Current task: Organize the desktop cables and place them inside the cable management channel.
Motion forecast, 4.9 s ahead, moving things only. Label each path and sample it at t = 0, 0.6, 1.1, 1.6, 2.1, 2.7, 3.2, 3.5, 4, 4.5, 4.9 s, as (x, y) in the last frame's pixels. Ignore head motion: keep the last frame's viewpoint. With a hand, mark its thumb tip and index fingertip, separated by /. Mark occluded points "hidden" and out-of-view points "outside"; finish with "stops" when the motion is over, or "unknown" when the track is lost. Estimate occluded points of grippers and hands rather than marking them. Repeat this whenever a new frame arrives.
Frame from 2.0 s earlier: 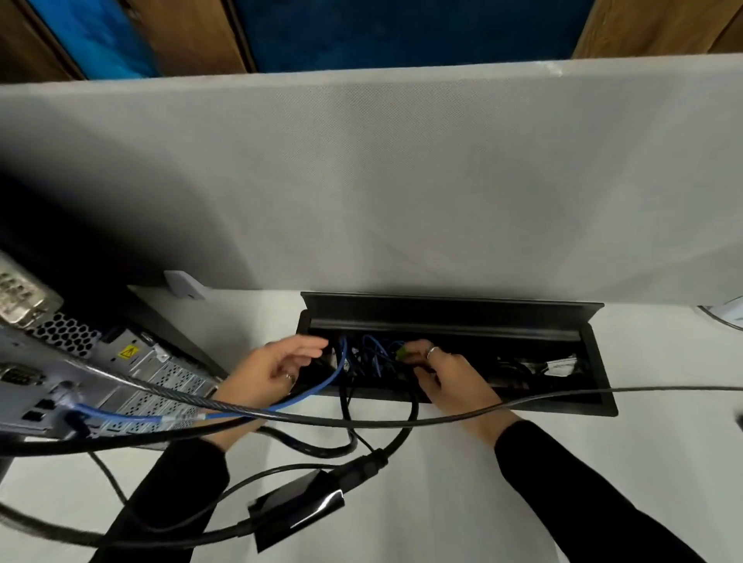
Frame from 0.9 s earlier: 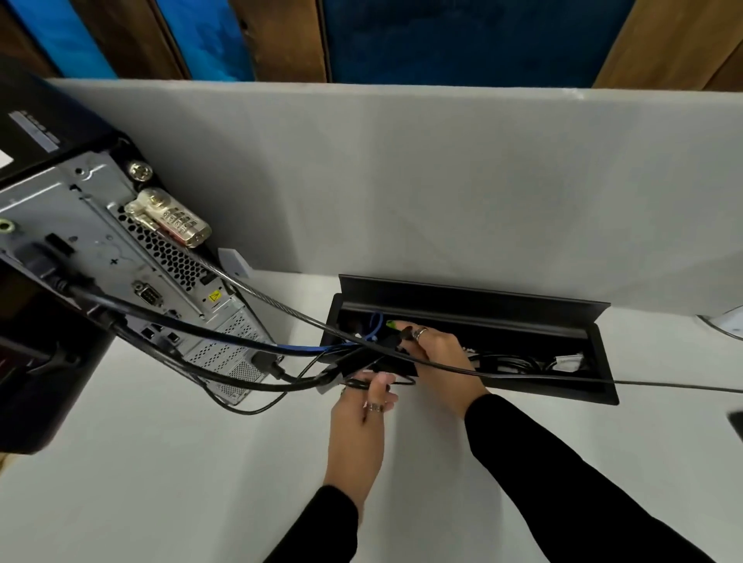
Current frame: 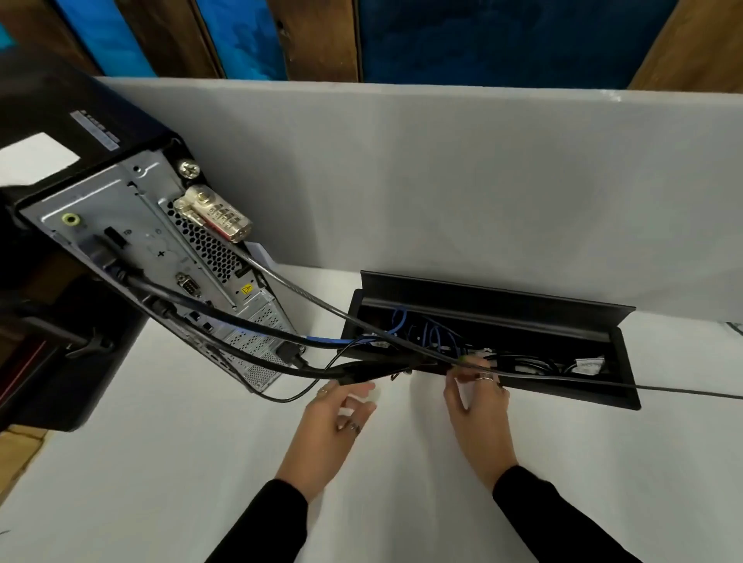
black desktop computer tower: (145, 232) (145, 232) (178, 219) (178, 201) (181, 184) (185, 178) (216, 191) stops
bundle of black cables: (366, 358) (366, 358) (366, 358) (366, 358) (366, 358) (366, 358) (366, 358) (406, 320) (403, 326) (407, 329) (400, 324)
left hand: (372, 404)/(381, 395) (159, 346)/(80, 288) (169, 318)/(148, 223) (191, 291)/(171, 200) (237, 239)/(242, 147) (260, 230)/(269, 126) (354, 372)/(360, 325) (409, 356)/(409, 330) (401, 348)/(395, 343) (412, 346)/(406, 343) (405, 344)/(401, 346)
right hand: (448, 381)/(446, 373) (242, 411)/(309, 373) (241, 391)/(297, 356) (257, 363)/(294, 348) (307, 337)/(328, 300) (318, 323)/(330, 296) (419, 357)/(430, 340) (416, 334)/(411, 323) (405, 337)/(406, 330) (415, 317)/(413, 310) (411, 317)/(412, 296)

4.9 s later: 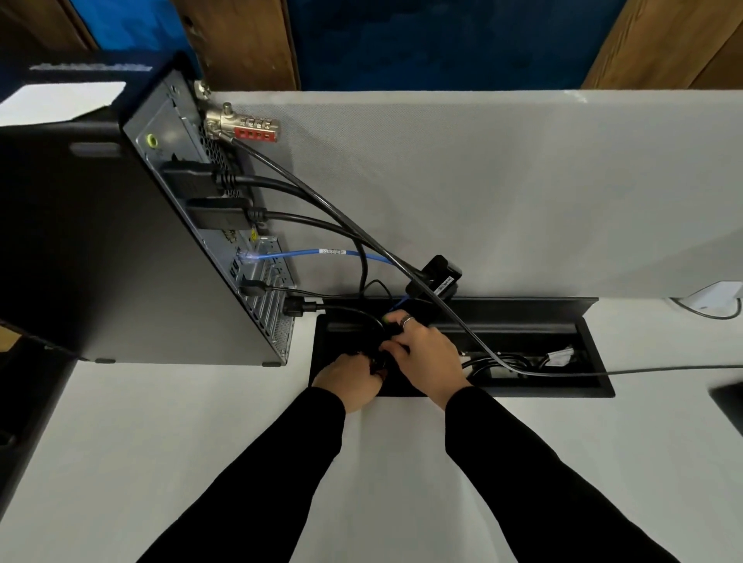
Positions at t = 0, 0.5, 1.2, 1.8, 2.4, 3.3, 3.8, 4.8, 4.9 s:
black video adapter with cable: (434, 280) (434, 280) (434, 280) (434, 280) (434, 280) (442, 298) (439, 288) (398, 299) (390, 296)
left hand: (381, 368)/(376, 369) (376, 366)/(367, 362) (368, 370)/(364, 375) (381, 338)/(381, 343) (376, 350)/(388, 356) (365, 373)/(372, 373) (362, 367)/(367, 366) (371, 365)/(379, 353) (368, 361)/(374, 349)
right hand: (384, 339)/(381, 316) (418, 359)/(413, 352) (385, 346)/(388, 330) (383, 372)/(392, 353) (387, 372)/(394, 354) (406, 343)/(417, 333) (423, 345)/(435, 328) (395, 323)/(387, 330) (389, 320)/(381, 330)

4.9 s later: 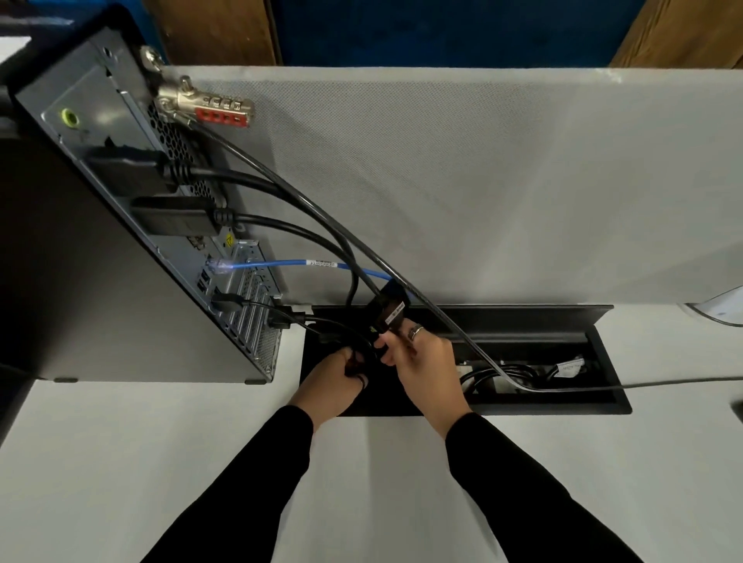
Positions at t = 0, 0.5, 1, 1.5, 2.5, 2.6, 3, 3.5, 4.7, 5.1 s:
bundle of black cables: (367, 358) (367, 351) (353, 347) (344, 346) (361, 361) (362, 364) (379, 362) (385, 368) (390, 364) (392, 366)
black video adapter with cable: (389, 308) (381, 304) (371, 303) (359, 307) stops
left hand: (363, 375)/(369, 361) (365, 371)/(374, 364) (349, 369)/(352, 365) (347, 364)/(354, 349) (360, 380)/(338, 346) (356, 390)/(346, 360) (412, 422)/(403, 396) (424, 420)/(400, 422) (422, 409)/(399, 402) (425, 400)/(407, 401)
right hand: (386, 332)/(378, 343) (386, 330)/(386, 324) (364, 328)/(363, 324) (351, 334)/(352, 322) (427, 368)/(422, 343) (429, 366)/(418, 344) (416, 384)/(412, 380) (420, 375)/(421, 371) (448, 374)/(435, 361) (444, 379)/(435, 364)

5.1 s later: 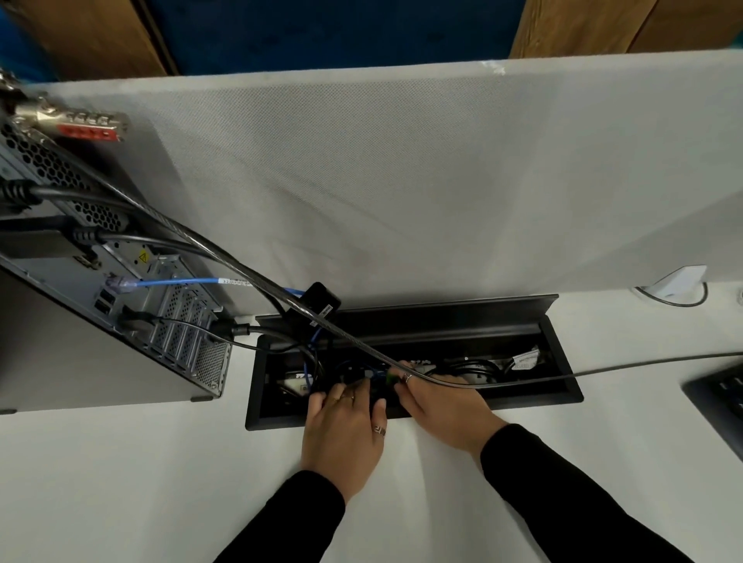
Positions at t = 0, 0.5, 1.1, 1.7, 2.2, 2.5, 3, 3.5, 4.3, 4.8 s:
bundle of black cables: (346, 371) (352, 371) (363, 370) (361, 367) (365, 368) (363, 371) (364, 370) (357, 372) (352, 372) (324, 377)
left hand: (378, 404)/(364, 406) (381, 408)/(365, 401) (421, 390)/(400, 373) (420, 388)/(410, 375) (409, 392)/(393, 401) (406, 398)/(394, 397) (421, 406)/(399, 398) (403, 406)/(386, 381) (388, 422)/(377, 393) (335, 422)/(346, 407)
right hand: (396, 380)/(390, 366) (414, 378)/(407, 371) (445, 371)/(440, 361) (422, 376)/(420, 377) (424, 383)/(423, 389) (439, 373)/(423, 389) (421, 374)/(412, 370) (387, 377)/(386, 371) (398, 386)/(396, 376) (374, 376)/(368, 368)

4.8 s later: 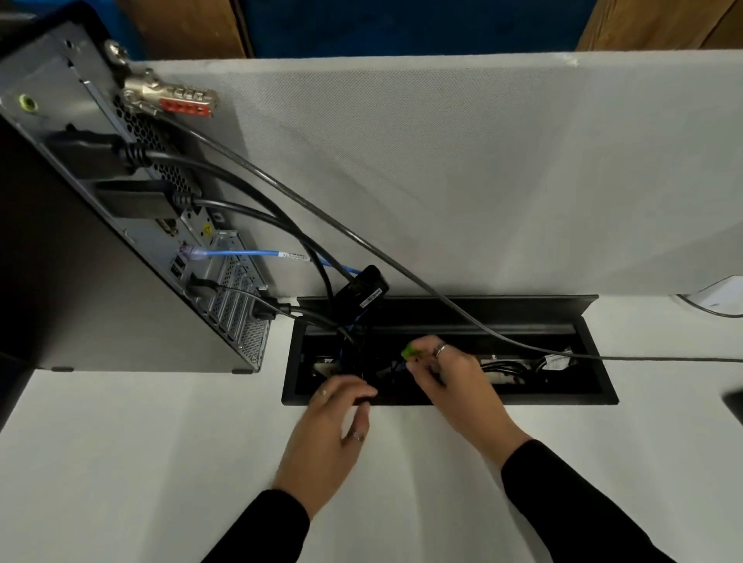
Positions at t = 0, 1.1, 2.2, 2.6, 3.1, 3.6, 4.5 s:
bundle of black cables: (360, 360) (324, 352) (325, 353) (325, 350) (324, 353) (326, 360) (343, 364)
left hand: (371, 402)/(381, 389) (287, 357)/(298, 335) (294, 358)/(323, 329) (296, 359)/(316, 345) (307, 361)/(307, 352) (304, 368)/(302, 365) (309, 382)/(312, 372)
right hand: (408, 362)/(404, 354) (346, 384)/(327, 348) (324, 393)/(315, 360) (313, 390)/(316, 360) (308, 386)/(322, 368) (330, 389)/(326, 357) (362, 394)/(359, 383)

